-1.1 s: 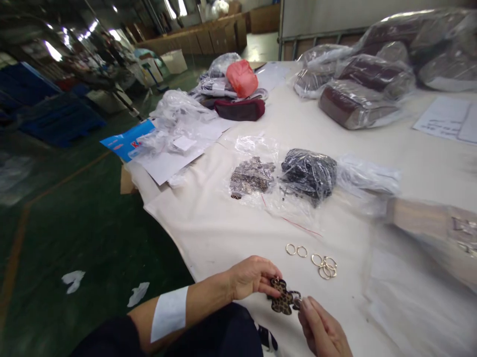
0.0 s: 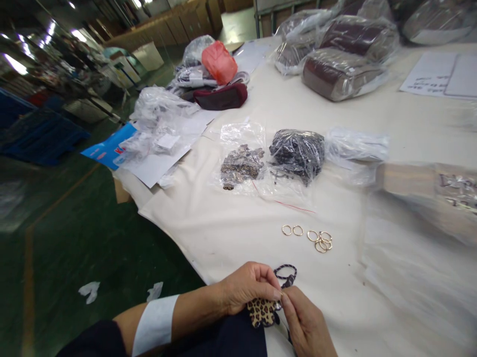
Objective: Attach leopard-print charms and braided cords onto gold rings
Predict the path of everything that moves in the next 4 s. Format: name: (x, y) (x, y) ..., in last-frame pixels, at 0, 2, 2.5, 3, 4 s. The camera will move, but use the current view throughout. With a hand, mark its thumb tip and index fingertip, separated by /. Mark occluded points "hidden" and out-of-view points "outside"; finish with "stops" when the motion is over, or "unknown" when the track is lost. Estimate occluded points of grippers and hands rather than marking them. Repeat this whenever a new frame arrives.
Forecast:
leopard-print charm: (262, 312) (278, 330) hidden hidden hidden
dark braided cord: (285, 275) (288, 289) hidden hidden hidden
gold ring: (281, 297) (304, 329) hidden hidden hidden
gold ring: (287, 230) (287, 230) (287, 230) (290, 239) (302, 281)
left hand: (283, 297)/(277, 291) (299, 337)/(308, 332) (290, 249)/(293, 240) (289, 235)/(290, 235) (302, 282)/(304, 281)

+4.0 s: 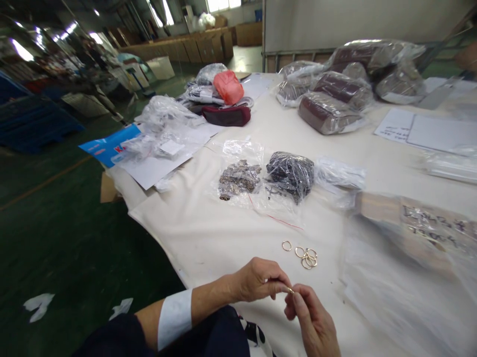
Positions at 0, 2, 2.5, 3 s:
gold ring: (290, 291) hidden hidden (300, 274)
dark braided cord: hidden (273, 195) (264, 196) (261, 268)
left hand: (290, 291)/(291, 291) (272, 188)/(269, 185) (267, 199)/(266, 194) (275, 248)/(284, 253)

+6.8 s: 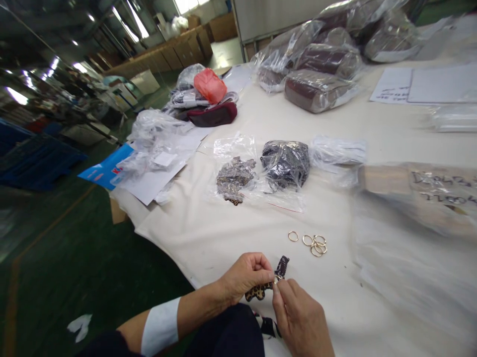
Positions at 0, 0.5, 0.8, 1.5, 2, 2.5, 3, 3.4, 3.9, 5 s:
gold ring: (275, 282) (276, 280) (281, 293) (296, 329) hidden hidden hidden hidden hidden hidden
gold ring: (293, 237) (293, 237) (293, 237) (293, 237) (293, 237) (298, 248) (301, 265) (303, 268) (296, 273) (292, 260)
dark braided cord: (282, 267) (281, 269) (279, 275) (300, 278) hidden hidden hidden hidden hidden hidden
leopard-print charm: (258, 291) (258, 292) (263, 293) (279, 300) hidden hidden hidden hidden hidden hidden
left hand: (277, 278)/(269, 275) (274, 282)/(273, 277) (275, 293)/(278, 287) (288, 304)/(291, 291) (289, 252)/(290, 248) (296, 245)/(299, 245) (298, 267)/(306, 253) (295, 270)/(297, 262) (291, 277)/(292, 279) (281, 239)/(284, 238)
right hand: (277, 289)/(276, 300) (281, 292)/(278, 296) (296, 307)/(284, 309) (305, 343)/outside unknown

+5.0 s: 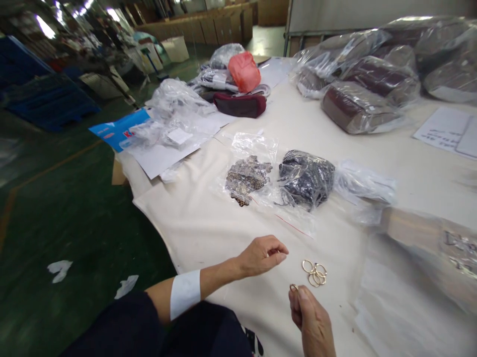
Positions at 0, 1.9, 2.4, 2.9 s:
dark braided cord: hidden hidden (281, 200) (262, 292)
left hand: (288, 263)/(291, 262) (292, 190)/(288, 181) (280, 203)/(281, 200) (284, 264)/(286, 260)

